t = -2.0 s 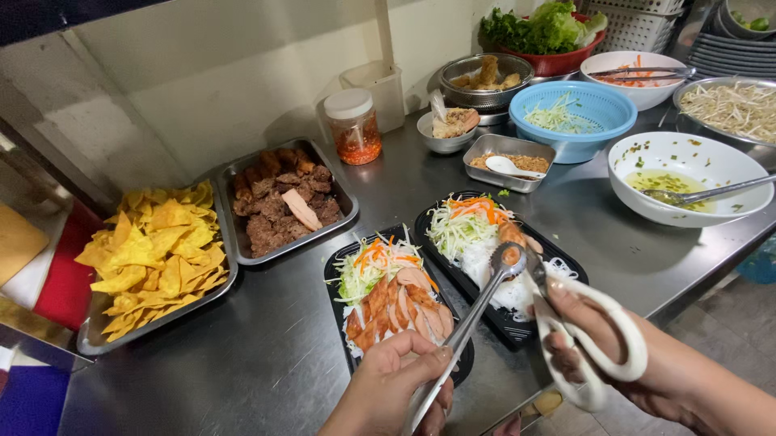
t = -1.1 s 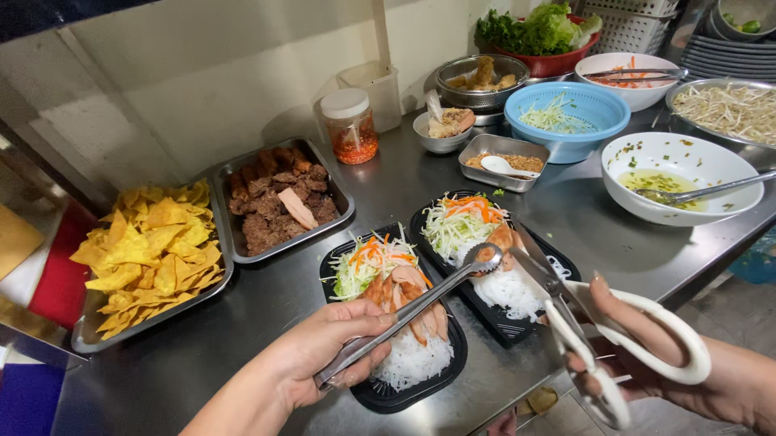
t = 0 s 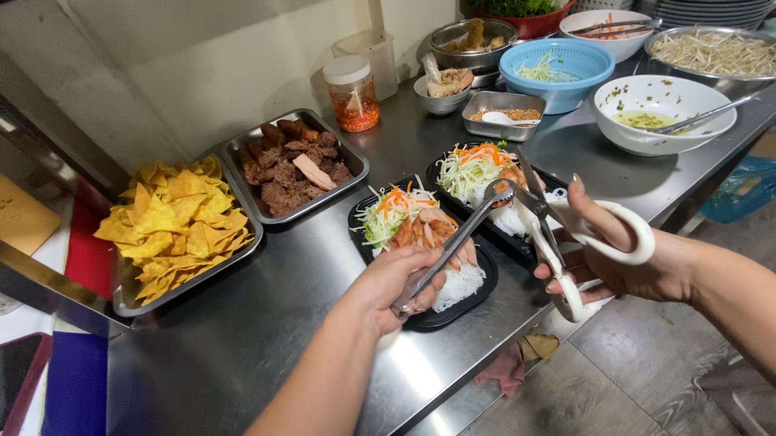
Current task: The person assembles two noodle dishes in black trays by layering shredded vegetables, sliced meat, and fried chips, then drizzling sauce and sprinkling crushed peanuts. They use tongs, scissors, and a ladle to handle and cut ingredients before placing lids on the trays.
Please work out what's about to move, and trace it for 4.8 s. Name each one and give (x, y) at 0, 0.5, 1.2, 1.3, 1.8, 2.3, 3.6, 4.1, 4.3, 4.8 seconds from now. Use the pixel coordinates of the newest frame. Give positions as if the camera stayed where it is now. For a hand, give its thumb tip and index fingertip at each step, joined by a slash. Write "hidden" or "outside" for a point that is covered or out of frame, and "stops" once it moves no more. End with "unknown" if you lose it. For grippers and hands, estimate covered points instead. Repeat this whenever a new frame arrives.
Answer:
metal tongs: (456, 242) (471, 253) (487, 256) (489, 257) (476, 263) (472, 265) (486, 263) (485, 262) (485, 262) (496, 267)
white-handled scissors: (560, 228) (563, 224) (596, 218) (603, 218) (606, 223) (597, 222) (565, 225) (568, 229) (573, 235) (570, 236)
grilled sausage piece: (507, 188) (547, 192) (592, 186) (602, 188) (620, 192) (593, 189) stops
left hand: (434, 253)/(434, 262) (456, 264)/(460, 272) (470, 277)/(474, 285) (472, 277)/(480, 286) (463, 276)/(475, 288) (460, 284)/(469, 295) (474, 280)/(485, 290) (475, 275)/(486, 286) (476, 277)/(488, 287) (486, 280)/(492, 292)
right hand: (567, 181)/(536, 245) (559, 180)/(540, 249) (594, 179)/(582, 250) (601, 179)/(591, 251) (584, 200)/(595, 241) (590, 184)/(582, 245) (561, 189)/(538, 248) (555, 198)/(551, 244) (564, 196)/(557, 256) (552, 208)/(554, 254)

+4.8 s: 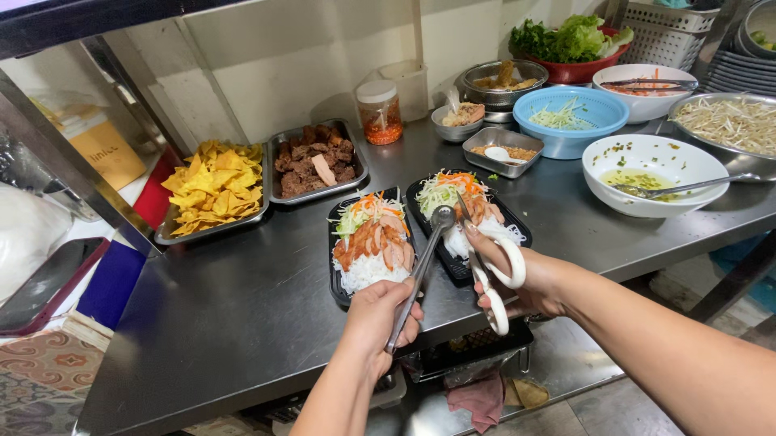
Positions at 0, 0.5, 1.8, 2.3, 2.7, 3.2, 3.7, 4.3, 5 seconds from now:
metal tongs: (420, 274) (409, 251) (330, 201) (431, 293) (423, 283) (435, 288) (424, 287) (417, 275) (422, 272)
white-handled scissors: (487, 262) (504, 261) (478, 229) (526, 269) (529, 274) (505, 275) (509, 265) (515, 264) (518, 274)
pink grilled sausage strip: (324, 170) (324, 170) (362, 147) (486, 222) (487, 222) (476, 217) stops
left hand: (407, 281)/(412, 294) (407, 273)/(393, 288) (324, 204)/(330, 212) (413, 302)/(425, 318) (404, 291)/(416, 304) (422, 295)/(424, 309) (409, 294)/(413, 305) (400, 284)/(404, 295) (406, 278)/(409, 289)
right hand: (472, 232)/(474, 276) (486, 229)/(496, 273) (483, 185)/(457, 237) (533, 226)/(502, 282) (518, 239)/(506, 285) (501, 236)/(488, 283) (510, 227)/(492, 277) (509, 224)/(499, 279) (497, 239)/(494, 279)

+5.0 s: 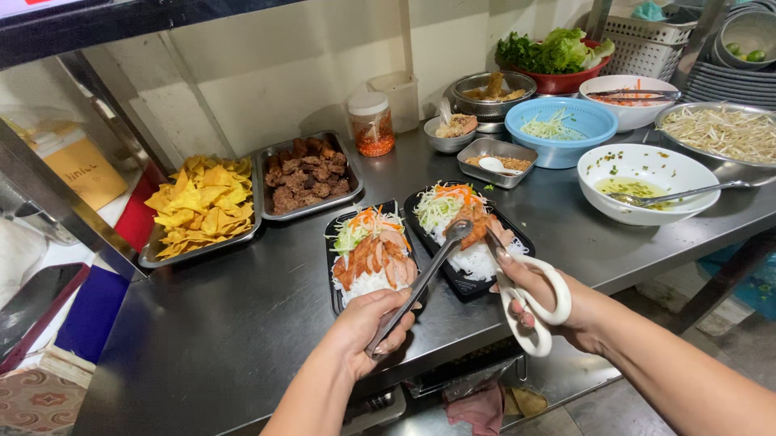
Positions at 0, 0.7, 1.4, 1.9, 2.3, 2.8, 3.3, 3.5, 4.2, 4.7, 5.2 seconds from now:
metal tongs: (420, 287) (425, 305) (429, 311) (422, 307) (422, 279) (428, 252) (320, 214) (259, 214) (264, 200) (257, 220) (257, 220)
white-handled scissors: (519, 286) (506, 287) (494, 299) (511, 299) (552, 300) (554, 314) (503, 235) (407, 225) (294, 208) stops
left hand: (404, 294)/(407, 305) (411, 309)/(416, 327) (420, 316)/(424, 331) (416, 314)/(417, 327) (417, 316)/(398, 322) (421, 274)/(408, 270) (314, 241)/(303, 261) (272, 236)/(259, 259) (281, 232)/(269, 227) (211, 212)/(188, 200) (221, 218)/(191, 212)
right hand: (496, 251)/(494, 292) (491, 253)/(492, 298) (483, 260)/(485, 314) (504, 261)/(496, 311) (532, 272)/(530, 309) (520, 278)/(538, 330) (477, 235)/(483, 245) (395, 231)/(403, 218) (299, 204)/(307, 211) (336, 184)/(335, 184) (237, 204)/(243, 201)

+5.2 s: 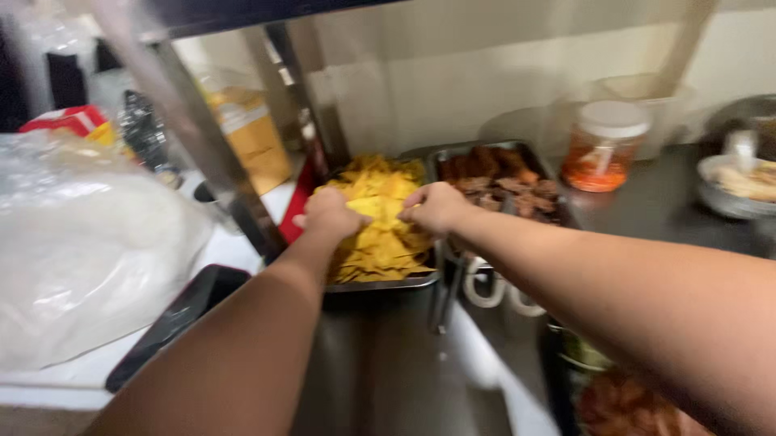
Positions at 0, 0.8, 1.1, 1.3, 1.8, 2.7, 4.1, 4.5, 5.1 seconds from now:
pair of yellow fried chips: (373, 208) (345, 151) (411, 151) (503, 229) (630, 428) outside hidden outside outside
yellow fried chip: hidden hidden hidden hidden hidden hidden (346, 199) (468, 262) (739, 402)
yellow fried chip: hidden hidden hidden hidden hidden hidden (369, 182) (446, 166) outside
left hand: (372, 222)/(340, 204) (350, 163)/(341, 154) (401, 172)/(401, 158) (493, 260)/(491, 231) outside/(607, 428) outside/(608, 419) (345, 208)/(332, 206) (399, 186)/(402, 189) (756, 409)/(753, 408)
right hand: (401, 217)/(406, 212) (365, 170)/(368, 168) (435, 175)/(432, 177) (544, 255)/(533, 256) (670, 417)/(667, 415) outside/(708, 414) (378, 191)/(381, 197) (473, 170)/(473, 166) outside

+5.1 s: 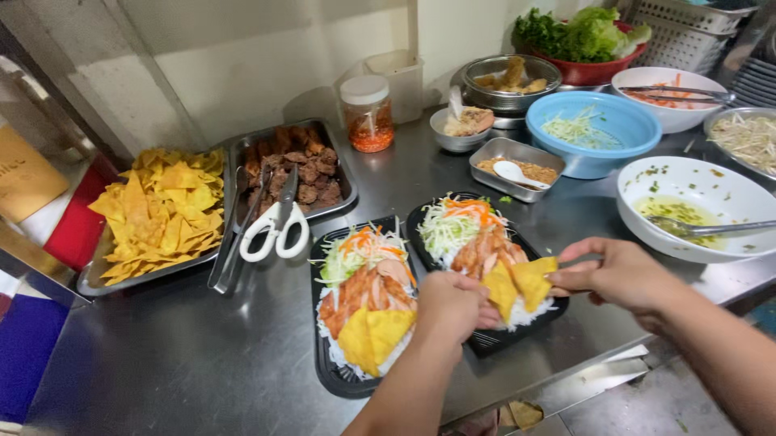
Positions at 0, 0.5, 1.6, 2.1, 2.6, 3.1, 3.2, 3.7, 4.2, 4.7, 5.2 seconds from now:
yellow fried chip: (498, 289) (519, 288) (605, 300) stops
yellow fried chip: (535, 279) (544, 288) (641, 289) stops
black tray of noodles: (369, 303) (369, 303) (408, 300) (453, 298) (494, 309) stops
white bowl of scallion oil: (698, 208) (698, 208) (698, 208) (698, 208) outside outside outside outside (616, 322) (518, 250) (494, 224)
slotted metal spoon: (715, 229) (715, 229) (715, 229) (715, 229) (762, 227) outside outside (629, 182) (504, 165) (455, 196) (486, 151)
left hand: (483, 288)/(484, 288) (499, 296)/(496, 281) (358, 312)/(364, 322) (400, 325)/(404, 324) (656, 229)/(623, 236) (652, 254)/(644, 244) (656, 244)/(654, 232) (475, 205)/(489, 211) (351, 235)/(384, 245) (346, 209)/(377, 214) (343, 193)/(371, 200)
right hand: (555, 272)/(563, 261) (539, 287)/(552, 270) (608, 287)/(602, 288) (672, 295)/(667, 289) outside/(770, 210) outside outside (653, 152)/(615, 147) (549, 157)/(521, 153) (497, 158)/(473, 154) (522, 136)/(503, 137)

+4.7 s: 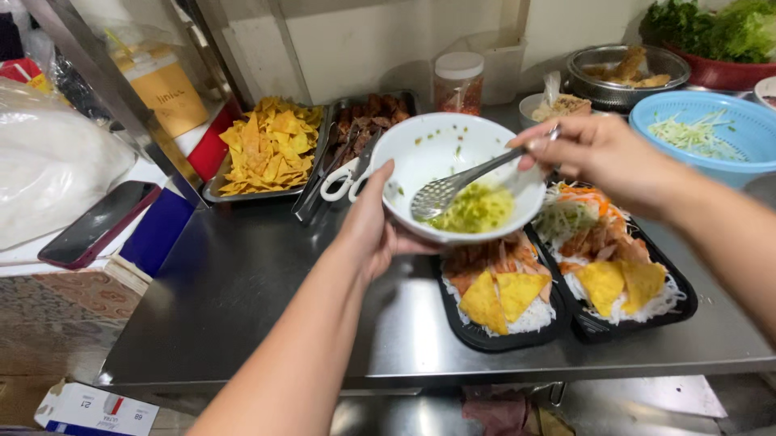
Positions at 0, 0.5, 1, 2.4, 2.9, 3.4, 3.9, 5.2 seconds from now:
white bowl of scallion oil: (456, 177) (445, 163) (450, 176) (376, 169) (400, 175) (477, 172) (514, 174) (486, 168)
slotted metal spoon: (483, 170) (521, 133) (532, 190) (546, 227) (597, 166) (554, 184) (587, 175) (576, 150)
left hand: (387, 164)/(419, 179) (391, 152)/(418, 167) (397, 165)/(423, 180) (323, 170)/(354, 180) (346, 173)/(369, 181) (425, 160)/(435, 169) (460, 158)/(462, 171) (434, 160)/(435, 169)
right hand: (539, 144)/(518, 139) (572, 129)/(555, 128) (590, 156)/(571, 161) (598, 244)/(579, 223) (684, 151)/(659, 147) (617, 152)/(599, 159) (675, 144)/(651, 153) (628, 133)/(610, 133)

